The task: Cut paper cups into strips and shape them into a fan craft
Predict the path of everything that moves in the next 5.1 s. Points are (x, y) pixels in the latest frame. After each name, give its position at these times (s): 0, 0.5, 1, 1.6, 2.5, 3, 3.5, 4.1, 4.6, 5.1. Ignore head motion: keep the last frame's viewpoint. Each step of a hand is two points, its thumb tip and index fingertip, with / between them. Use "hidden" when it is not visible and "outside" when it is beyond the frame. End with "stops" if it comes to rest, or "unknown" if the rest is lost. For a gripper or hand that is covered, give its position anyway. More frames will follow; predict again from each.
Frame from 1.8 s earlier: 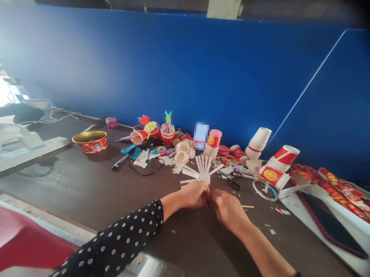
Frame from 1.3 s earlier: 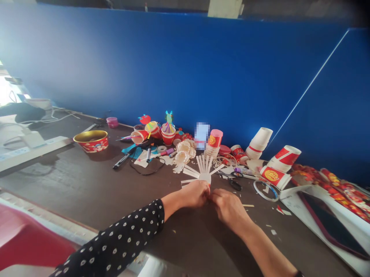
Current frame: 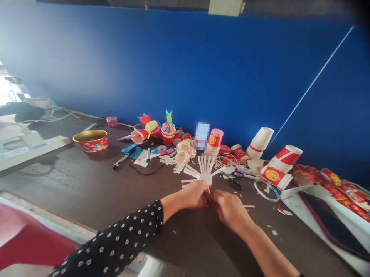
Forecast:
right hand: (215, 201)/(212, 205) (213, 201)/(211, 207) (213, 202)/(211, 208) (217, 202)/(213, 207) (216, 200)/(211, 206) (214, 203)/(216, 212) (216, 206)/(216, 213) (212, 199)/(212, 206) stops

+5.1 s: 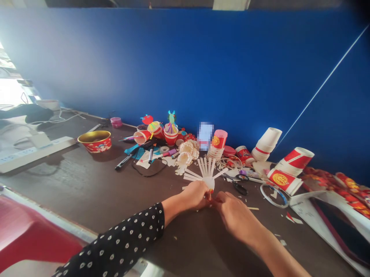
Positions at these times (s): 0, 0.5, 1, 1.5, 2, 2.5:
thin wooden stick: (251, 208) (251, 206) (250, 205) (247, 203) stops
left hand: (210, 205)/(209, 205) (208, 204)/(210, 207) (206, 204)/(210, 199) (202, 194)/(210, 196) (209, 201)/(208, 202) unknown

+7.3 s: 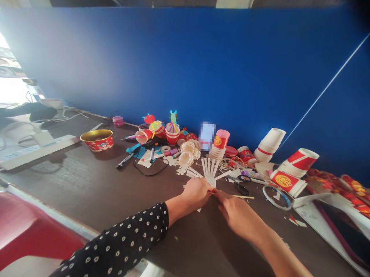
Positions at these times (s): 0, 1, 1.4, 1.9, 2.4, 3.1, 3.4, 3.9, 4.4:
thin wooden stick: (237, 196) (250, 197) (231, 193) (247, 195) stops
right hand: (223, 205)/(210, 192) (218, 191)/(214, 194) (237, 192)/(234, 196) (215, 189)/(208, 190) (216, 192)/(209, 193) (217, 192)/(208, 185) (217, 192)/(209, 189) stops

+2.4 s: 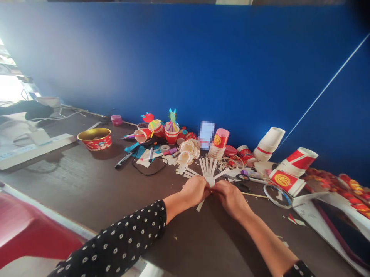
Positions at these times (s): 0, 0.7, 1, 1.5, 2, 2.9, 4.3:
right hand: (216, 191)/(209, 193) (216, 191)/(207, 185) (217, 191)/(208, 189) stops

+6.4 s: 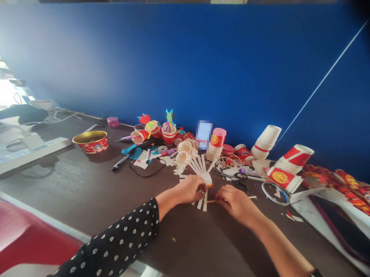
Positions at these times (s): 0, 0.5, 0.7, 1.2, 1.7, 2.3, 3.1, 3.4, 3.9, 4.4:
thin wooden stick: (223, 200) (223, 199) (223, 200) (255, 206) (258, 215) (260, 218) (261, 219) (260, 219) (262, 220) (259, 216)
left hand: (200, 195)/(206, 194) (205, 199)/(210, 195) (211, 211)/(213, 198) (213, 211)/(209, 204) (212, 208)/(209, 205) (209, 212)/(208, 206) (210, 207)/(209, 208) (209, 206)/(210, 207) (206, 204)/(209, 209) (206, 204)/(208, 209)
right hand: (218, 198)/(216, 203) (221, 195)/(219, 201) (219, 197)/(219, 203) (216, 203)/(213, 207) (211, 209)/(211, 210) (216, 203)/(213, 209) (217, 206)/(212, 209) (218, 206)/(213, 210) (216, 210)/(218, 216) (216, 208)/(218, 216)

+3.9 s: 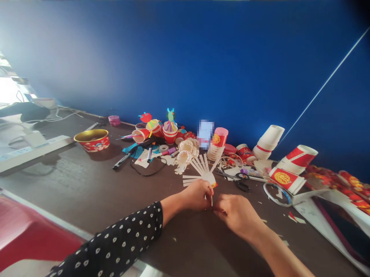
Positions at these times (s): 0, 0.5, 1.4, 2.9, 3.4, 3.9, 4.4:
thin wooden stick: (264, 221) (261, 217) (260, 217) (258, 216) stops
right hand: (218, 210)/(219, 217) (218, 209)/(219, 216) (218, 206)/(216, 212) (220, 204)/(218, 213) (217, 204)/(214, 207) (219, 204)/(217, 210) (218, 204)/(217, 212)

